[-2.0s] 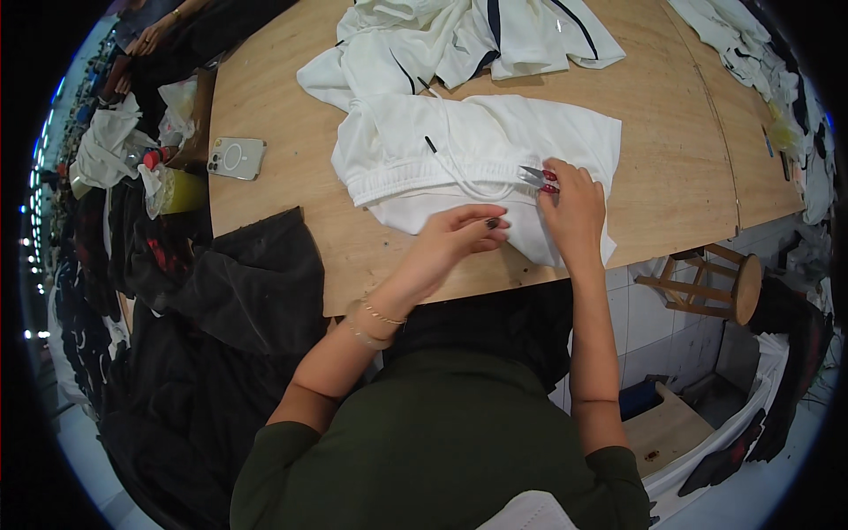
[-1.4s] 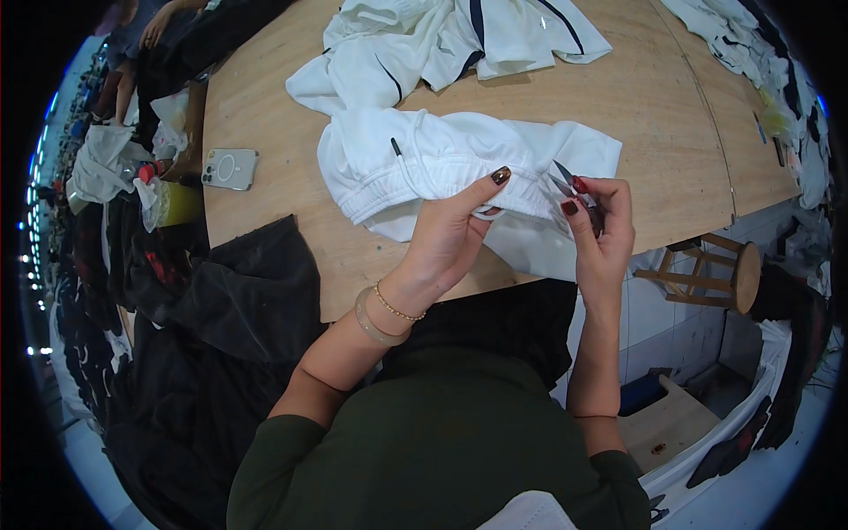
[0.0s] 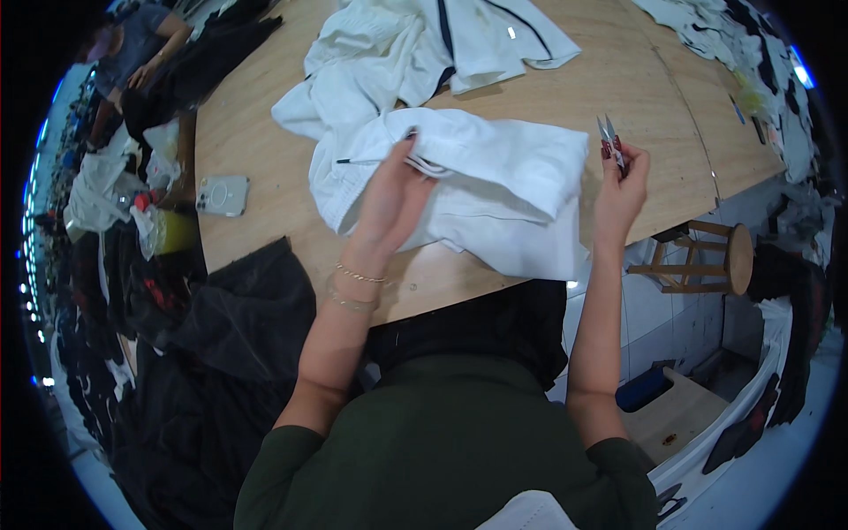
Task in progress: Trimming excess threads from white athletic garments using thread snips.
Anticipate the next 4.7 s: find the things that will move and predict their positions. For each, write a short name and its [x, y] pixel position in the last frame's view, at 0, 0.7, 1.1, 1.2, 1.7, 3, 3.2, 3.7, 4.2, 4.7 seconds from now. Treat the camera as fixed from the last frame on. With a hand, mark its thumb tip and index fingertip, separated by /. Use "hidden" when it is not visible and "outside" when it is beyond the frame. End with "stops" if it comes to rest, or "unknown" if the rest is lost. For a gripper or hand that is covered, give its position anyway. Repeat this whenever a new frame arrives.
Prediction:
red-handled thread snips: [613, 146] [619, 174] stops
left hand: [416, 153]/[435, 148] [531, 387]/[534, 377] [530, 389]/[534, 374] [530, 383]/[538, 368] [522, 357]/[529, 337] [383, 354]/[394, 349] [390, 348]/[400, 347] [395, 311]/[403, 287] [581, 347]/[586, 339] [571, 344]/[575, 336]
right hand: [604, 160]/[610, 153] [562, 367]/[551, 372] [573, 363]/[558, 363] [575, 362]/[559, 360] [544, 397]/[522, 391] [580, 365]/[569, 347] [581, 378]/[583, 375] [540, 317]/[564, 320] [609, 339]/[619, 337] [574, 365]/[582, 356]

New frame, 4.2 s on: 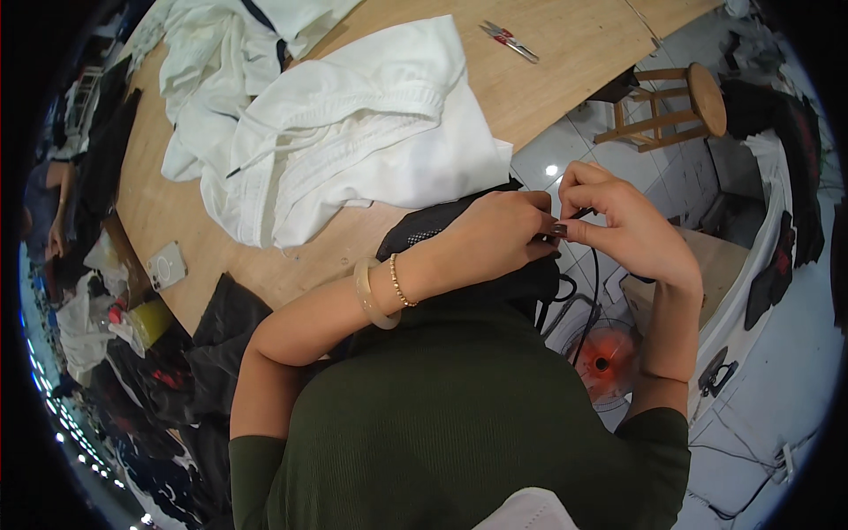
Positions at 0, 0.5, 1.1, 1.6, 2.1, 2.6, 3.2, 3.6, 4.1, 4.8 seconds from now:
left hand: [543, 251]/[546, 239] [531, 251]/[533, 240] [514, 267]/[527, 257] [529, 256]/[540, 249] [474, 260]/[495, 248] [539, 242]/[550, 239] [518, 270]/[522, 248] [499, 263]/[505, 253] [473, 275]/[480, 268] [457, 256]/[455, 234]
right hand: [568, 234]/[581, 226] [548, 271]/[554, 257] [549, 281]/[557, 269] [554, 275]/[564, 268] [555, 312]/[564, 302] [551, 264]/[548, 245] [579, 231]/[566, 249] [596, 253]/[592, 278] [594, 291]/[601, 304] [467, 224]/[472, 224]

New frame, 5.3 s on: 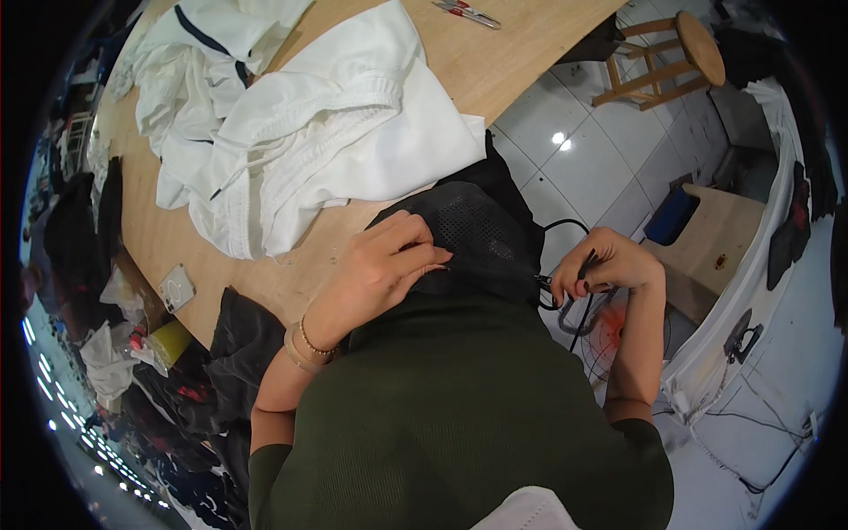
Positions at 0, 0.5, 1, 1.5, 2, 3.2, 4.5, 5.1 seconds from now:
left hand: [436, 267]/[438, 258] [415, 240]/[414, 226] [399, 238]/[394, 221] [413, 205]/[417, 232] [398, 223]/[402, 246] [387, 287]/[378, 278] [438, 257]/[436, 230] [372, 234]/[378, 236]
right hand: [576, 291]/[576, 292] [402, 209]/[403, 211] [365, 220]/[367, 214] [445, 250]/[458, 229] [451, 260]/[453, 251] [470, 223]/[488, 246] [444, 211]/[441, 227] [336, 217]/[354, 201]

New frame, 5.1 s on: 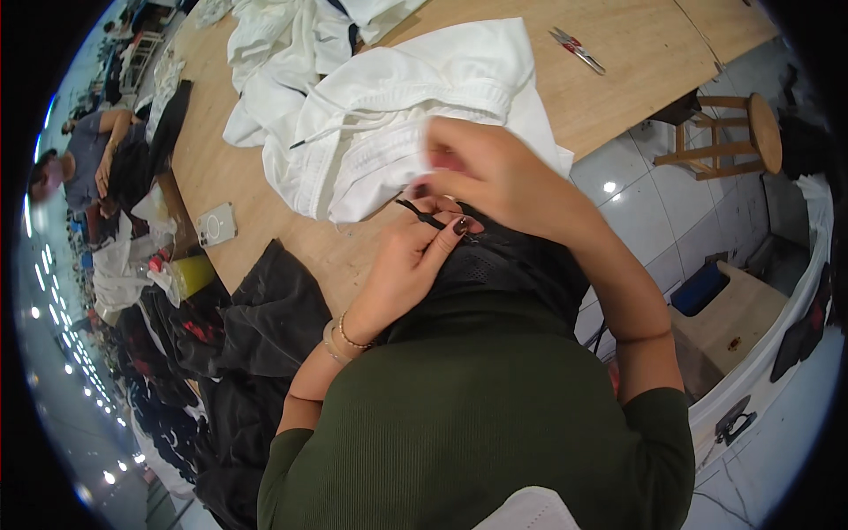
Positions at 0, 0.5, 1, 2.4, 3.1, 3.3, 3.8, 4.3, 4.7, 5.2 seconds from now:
left hand: [460, 228]/[461, 232] [458, 273]/[446, 271] [480, 256]/[466, 257] [471, 303]/[478, 299] [469, 308]/[460, 300] [475, 303]/[477, 283] [475, 279]/[479, 259] [460, 280]/[465, 269] [451, 275]/[458, 265] [539, 287]/[537, 267]
right hand: [436, 202]/[455, 192] [512, 285]/[524, 272] [508, 277]/[518, 255] [535, 292]/[535, 281] [541, 294]/[544, 287] [537, 273]/[532, 266] [523, 262]/[517, 252] [578, 292]/[578, 286] [592, 307]/[585, 299] [582, 250]/[583, 278]

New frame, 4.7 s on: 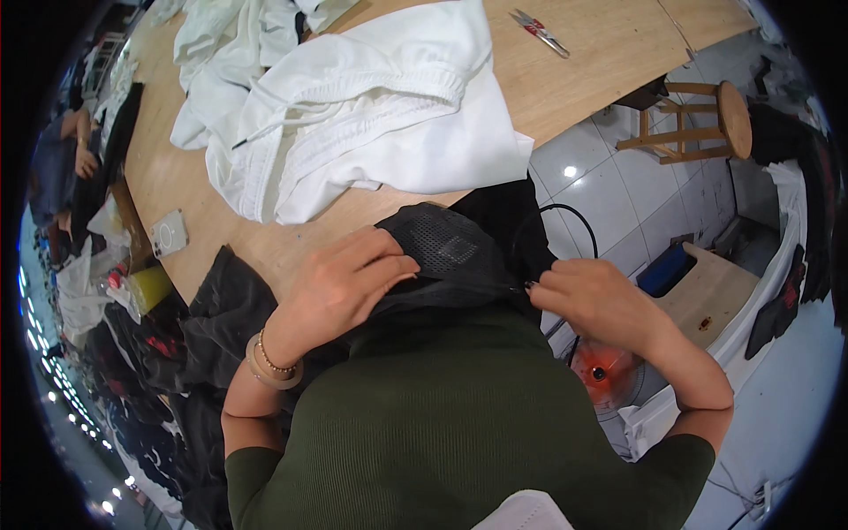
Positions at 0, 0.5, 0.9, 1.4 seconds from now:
left hand: [403, 279]/[410, 267] [498, 285]/[495, 264] [498, 295]/[496, 286] [496, 282]/[513, 255]
right hand: [557, 302]/[550, 295] [544, 247]/[546, 276] [555, 285]/[558, 302] [579, 286]/[590, 287]

